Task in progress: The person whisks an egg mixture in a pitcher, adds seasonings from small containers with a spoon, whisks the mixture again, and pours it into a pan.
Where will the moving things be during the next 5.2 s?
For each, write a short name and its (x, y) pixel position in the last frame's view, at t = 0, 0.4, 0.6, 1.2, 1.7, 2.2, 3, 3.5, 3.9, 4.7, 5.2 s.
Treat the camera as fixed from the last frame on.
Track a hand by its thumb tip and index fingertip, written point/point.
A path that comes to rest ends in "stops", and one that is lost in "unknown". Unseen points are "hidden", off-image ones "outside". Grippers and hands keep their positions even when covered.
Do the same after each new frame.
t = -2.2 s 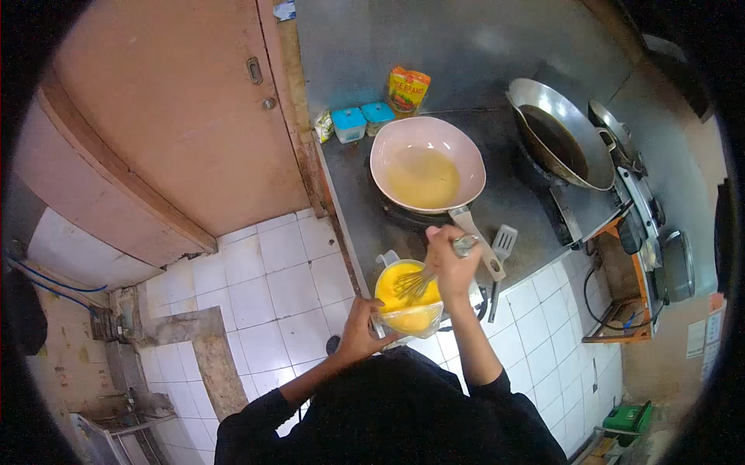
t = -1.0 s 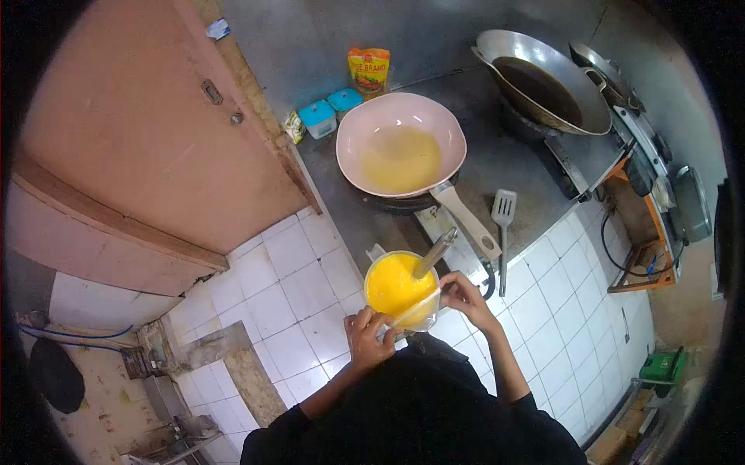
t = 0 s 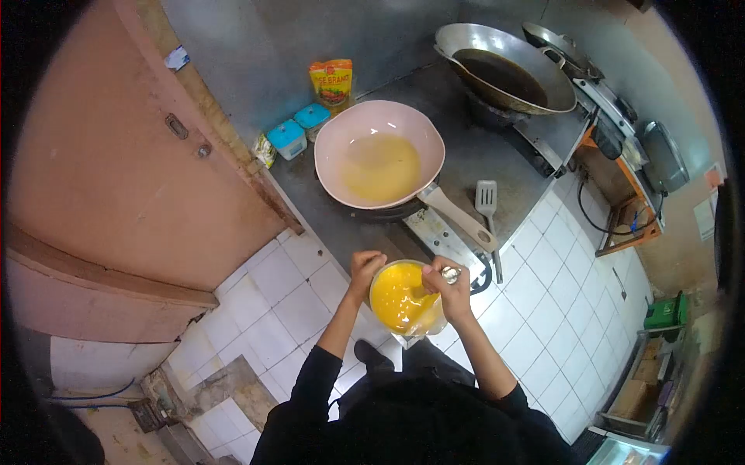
clear plastic pitcher of egg mixture: (406, 300) (399, 302) (386, 300) (292, 218) (285, 137) (285, 134) (341, 104) (370, 109) (376, 109) (372, 107) (371, 100)
metal whisk: (432, 285) (430, 272) (416, 264) (319, 132) (317, 50) (297, 67) (393, 77) (422, 85) (428, 87) (430, 77) (429, 68)
left hand: (384, 257)/(378, 270) (357, 261)/(356, 274) (335, 266)/(337, 279) (228, 187)/(223, 202) (231, 113)/(234, 120) (231, 106)/(238, 112) (299, 74)/(298, 88) (336, 82)/(333, 86) (340, 80)/(338, 85) (332, 77)/(328, 81) (326, 73)/(322, 78)
right hand: (426, 269)/(432, 279) (420, 254)/(431, 271) (407, 242)/(419, 261) (310, 66)/(329, 101) outside/(323, 19) (271, 51)/(285, 62) (393, 60)/(393, 66) (430, 66)/(423, 76) (430, 69)/(423, 80) (428, 61)/(422, 72) (423, 53)/(418, 63)

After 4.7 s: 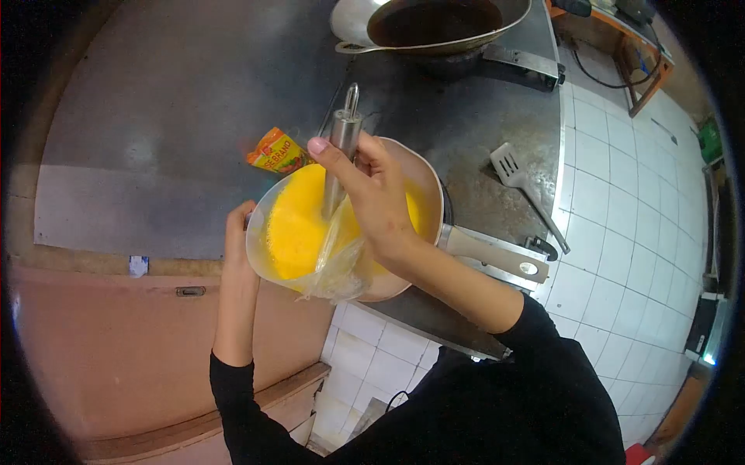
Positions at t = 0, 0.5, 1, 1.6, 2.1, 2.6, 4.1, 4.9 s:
clear plastic pitcher of egg mixture: (314, 232) (306, 232) (276, 233) (278, 242) (286, 241) (296, 254) (348, 357) (473, 343)
metal whisk: (340, 160) (323, 162) (252, 161) (235, 163) (220, 177) (220, 177) (220, 177) (433, 383)
left hand: (257, 207)/(255, 221) (248, 212)/(247, 228) (222, 226)/(226, 235) (214, 235)/(230, 223) (208, 245)/(230, 232) (214, 254)/(229, 247) (287, 390)/(293, 390) (431, 327)/(432, 339)
right hand: (317, 149)/(326, 157) (296, 154)/(308, 158) (228, 163)/(259, 169) (207, 154)/(236, 164) (292, 132)/(262, 193) (305, 140)/(263, 195) (367, 255)/(362, 241) (444, 363)/(454, 348)

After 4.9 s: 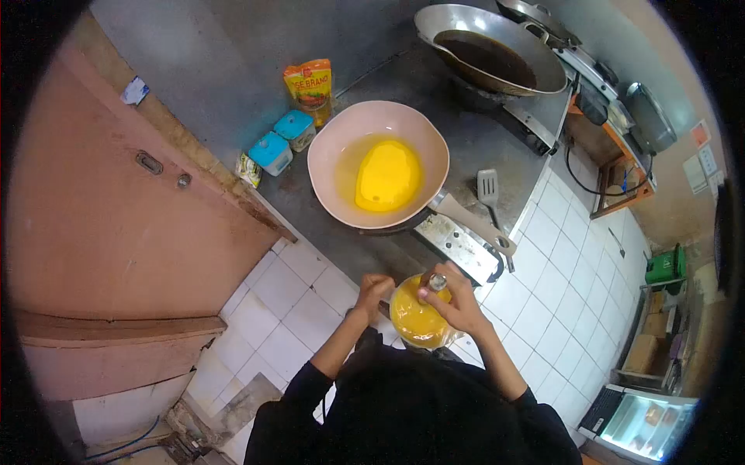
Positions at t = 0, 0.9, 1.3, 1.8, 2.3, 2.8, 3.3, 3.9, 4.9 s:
metal whisk: (433, 287) (435, 267) stops
blue container lid: (269, 149) (269, 149) (269, 149) (269, 149) (264, 148) (295, 187) (300, 192) stops
left hand: (391, 280)/(388, 292) (271, 156)/(248, 136) (267, 176)/(255, 164) (263, 188)/(243, 170) (237, 190)/(224, 168) (219, 181)/(216, 167) (204, 184)/(202, 173) (190, 190)/(188, 181) (191, 197)/(190, 188)
right hand: (421, 295)/(430, 286) (490, 284)/(484, 303) (458, 278)/(459, 286) (281, 254)/(280, 240) (260, 149)/(266, 136) (287, 184)/(295, 176) (272, 153)/(273, 152) (271, 152)/(273, 148) (275, 150)/(275, 146)

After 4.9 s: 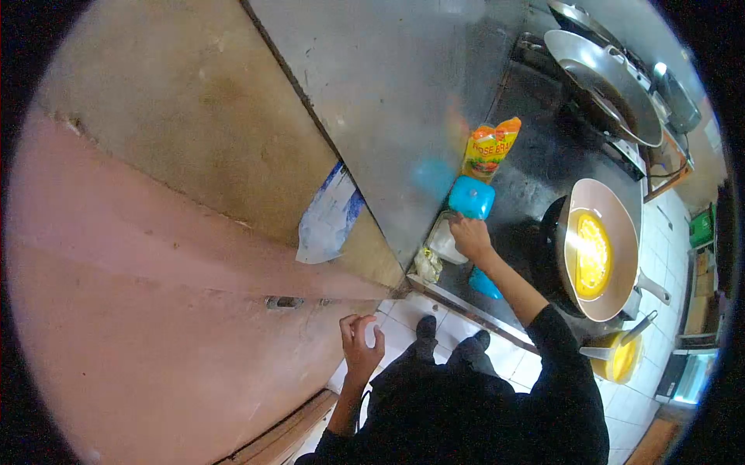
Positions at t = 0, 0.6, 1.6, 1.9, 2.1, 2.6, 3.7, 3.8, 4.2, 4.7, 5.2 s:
small white spoon: hidden (458, 240) (631, 370) (643, 368) (599, 304) hidden (552, 324) (590, 348) (641, 362) (464, 237) (472, 246)
left hand: (375, 329)/(373, 318) (376, 330)/(372, 320) (362, 260)/(327, 277) (347, 268)/(308, 286) (355, 269)/(321, 294) (353, 271)/(318, 289) (350, 265)/(320, 288) (350, 261)/(320, 286) (350, 265)/(307, 284) (351, 270)/(325, 286) (357, 272)/(330, 289)
right hand: (461, 235)/(458, 229) (464, 241)/(464, 238) (629, 379)/(630, 378) (639, 378)/(641, 378) (598, 322)/(604, 319) (457, 241)/(453, 235) (559, 334)/(558, 327) (595, 358)/(595, 353) (635, 376)/(640, 369) (467, 251)/(465, 242) (455, 240)/(451, 236)

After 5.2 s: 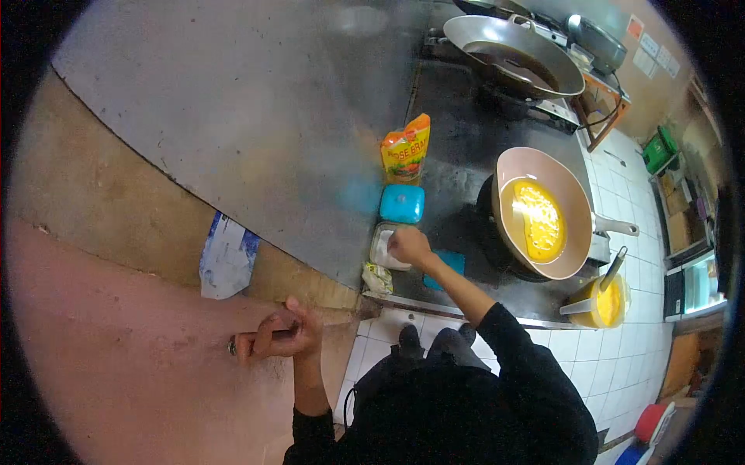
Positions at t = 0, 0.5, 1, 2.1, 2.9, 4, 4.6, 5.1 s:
blue container lid: (447, 267) (447, 267) (447, 267) (447, 267) (447, 267) (441, 269) (387, 244) (393, 245)
small white spoon: (410, 248) (420, 254) (618, 306) hidden (578, 287) hidden hidden hidden
right hand: (396, 247)/(392, 245) (435, 254)/(429, 249) (621, 318)/(623, 312) (394, 253)/(392, 250) (589, 300)/(589, 292) (443, 276)/(446, 262) (392, 248)/(393, 239) (402, 204)/(408, 195)

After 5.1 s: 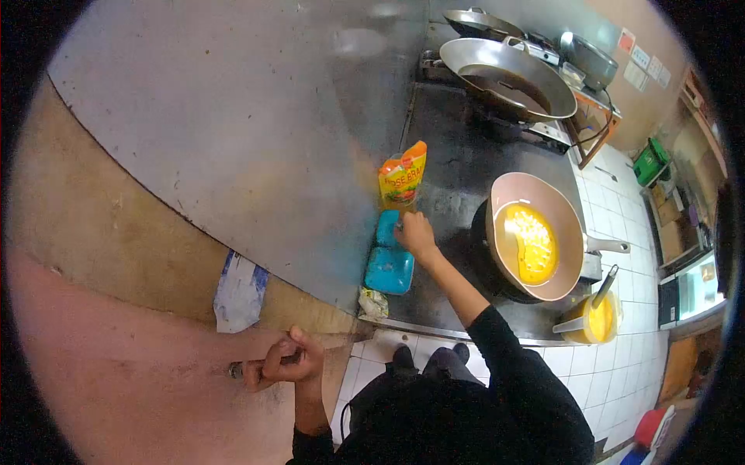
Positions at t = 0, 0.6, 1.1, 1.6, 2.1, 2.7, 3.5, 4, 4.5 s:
blue container lid: (391, 228) (443, 286) stops
white plastic spoon: hidden (399, 230) (399, 230) (398, 232) (396, 229) (398, 231) (421, 240) (563, 307) (612, 324)
left hand: (295, 326)/(282, 345) (289, 327)/(276, 350) (293, 336)/(284, 354) (286, 337)/(282, 347) (271, 344)/(269, 352) (275, 336)/(275, 350) (281, 340)/(266, 354) (272, 321)/(257, 336) (251, 319)/(239, 329)
right hand: (398, 230)/(404, 222) (419, 245)/(426, 238) (416, 229)/(415, 229) (405, 239)/(402, 236) (403, 230)/(402, 230) (402, 227)/(401, 229) (440, 243)/(441, 250) (577, 324)/(573, 327) (604, 339)/(609, 333)

